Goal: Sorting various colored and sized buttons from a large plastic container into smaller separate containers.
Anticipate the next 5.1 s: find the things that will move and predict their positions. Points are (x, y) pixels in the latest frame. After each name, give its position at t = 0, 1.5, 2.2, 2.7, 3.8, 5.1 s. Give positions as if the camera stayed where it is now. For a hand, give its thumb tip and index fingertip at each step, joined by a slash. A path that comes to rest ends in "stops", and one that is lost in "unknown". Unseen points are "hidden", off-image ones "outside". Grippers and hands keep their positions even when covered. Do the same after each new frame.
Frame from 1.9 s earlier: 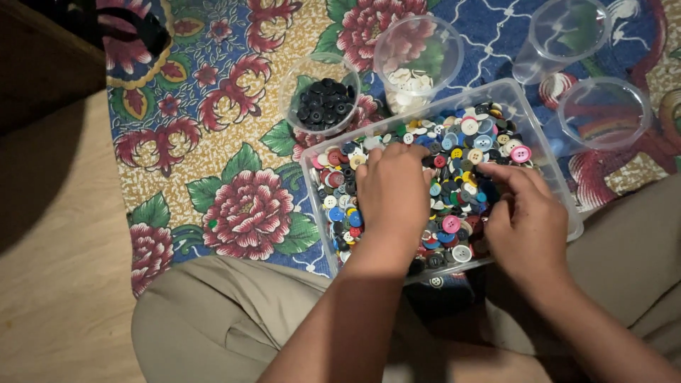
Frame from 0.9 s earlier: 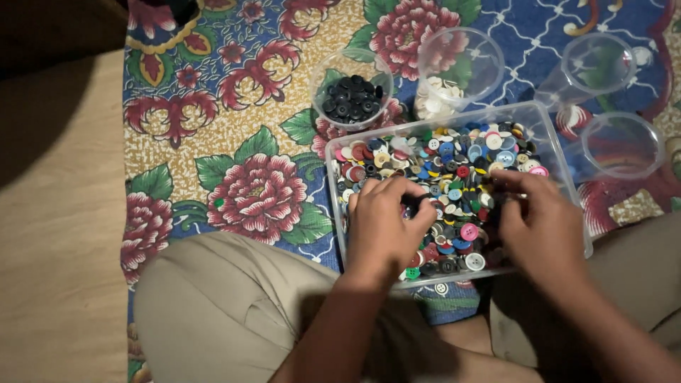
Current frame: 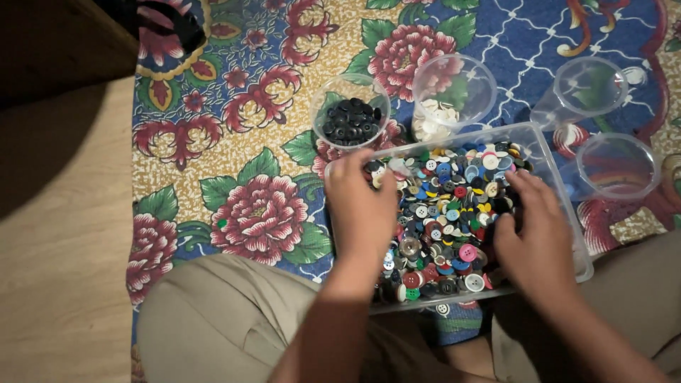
cream button: hidden hidden hidden (503, 233) (503, 233) (451, 101)
left hand: (387, 175)/(372, 155) (396, 219)/(393, 197) stops
right hand: (510, 219)/(512, 176) (504, 205)/(480, 193) (478, 193)/(477, 179) (505, 190)/(499, 196) (525, 240)/(530, 222) (516, 75)/(472, 77)

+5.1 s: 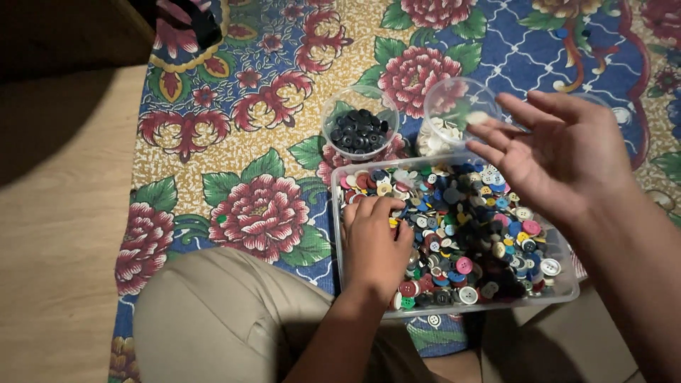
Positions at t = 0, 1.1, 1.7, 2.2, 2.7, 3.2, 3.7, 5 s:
dark gray button: hidden hidden hidden hidden (526, 196) (505, 197) hidden hidden
left hand: (402, 227)/(402, 207) (430, 254)/(438, 225) (433, 246)/(435, 230) (431, 245)/(433, 228) (430, 241)/(433, 225) (430, 244)/(431, 226) (426, 253)/(434, 236) (436, 281)/(445, 260)
right hand: (541, 101)/(498, 99) (492, 225)/(470, 204) (483, 252)/(450, 221) (509, 203)/(506, 197) (540, 202)/(525, 191) (523, 205)/(511, 192) (490, 248)/(482, 227) (476, 214)/(477, 201)

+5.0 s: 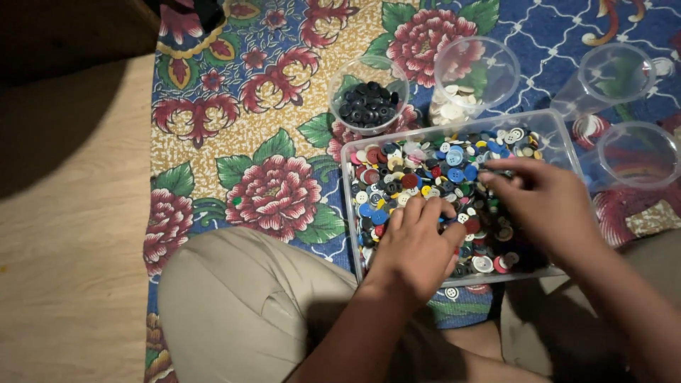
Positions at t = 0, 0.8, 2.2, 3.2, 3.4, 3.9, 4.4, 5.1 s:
blue button: hidden (472, 172) (654, 143) hidden hidden hidden hidden hidden
left hand: (446, 254)/(456, 233) (456, 231)/(444, 217) (452, 220)/(445, 211) (444, 242)/(447, 210) (441, 237)/(443, 202) (428, 224)/(418, 194) (426, 230)/(419, 198) (425, 231)/(419, 200)
right hand: (488, 184)/(490, 170) (457, 178)/(468, 179) outside (463, 225)/(461, 195) (452, 219)/(442, 188) (541, 218)/(547, 192) (514, 209)/(528, 195) (522, 193)/(527, 187)

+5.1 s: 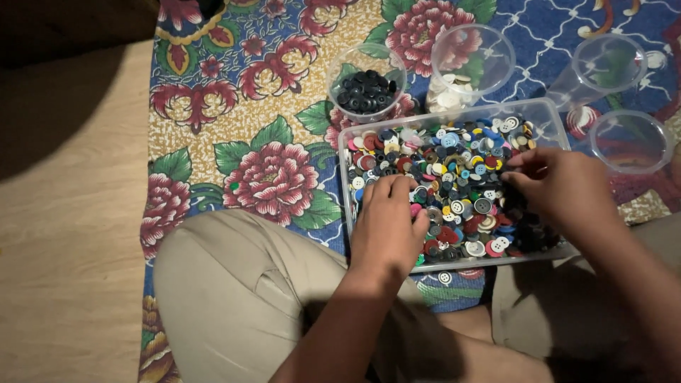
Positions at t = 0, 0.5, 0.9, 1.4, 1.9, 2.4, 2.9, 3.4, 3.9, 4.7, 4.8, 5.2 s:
small off-white button: hidden hidden (520, 170) (527, 164) (533, 170) (540, 175) hidden hidden hidden hidden hidden hidden
left hand: (418, 217)/(413, 186) (419, 216)/(414, 187) (420, 215)/(413, 186) (421, 216)/(414, 185) (420, 216)/(414, 185) (421, 215)/(414, 185) (421, 215)/(414, 186) (421, 216)/(414, 189) (421, 216)/(416, 189) (436, 233)/(442, 218) (438, 218)/(446, 213) (462, 209)/(461, 209)
right hand: (514, 181)/(519, 176) (503, 180)/(508, 153) (524, 174)/(516, 155) (534, 168)/(528, 169) (543, 166)/(533, 157) (560, 166)/(541, 161) (504, 212)/(503, 191) (467, 216)/(470, 209) (473, 224)/(466, 214) (525, 179)/(506, 176) (518, 182)/(504, 165) (529, 170)/(514, 172)

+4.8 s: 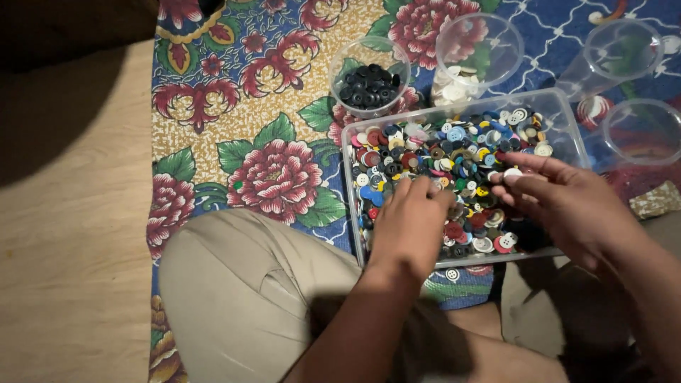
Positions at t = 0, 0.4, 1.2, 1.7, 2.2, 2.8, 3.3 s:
white button: (513, 174) (516, 170) (541, 172) (552, 175) (506, 171) (488, 101) hidden
left hand: (438, 216)/(446, 211) (463, 207)/(461, 207) (458, 202)/(456, 203) (452, 219)/(452, 210) (449, 216)/(448, 209) (438, 190)/(435, 180) (390, 115)/(374, 104)
right hand: (519, 178)/(504, 160) (530, 165)/(515, 167) (559, 163)/(545, 174) (565, 168)/(557, 177) (521, 163)/(510, 171) (504, 106)/(496, 100) (516, 143)/(512, 131)

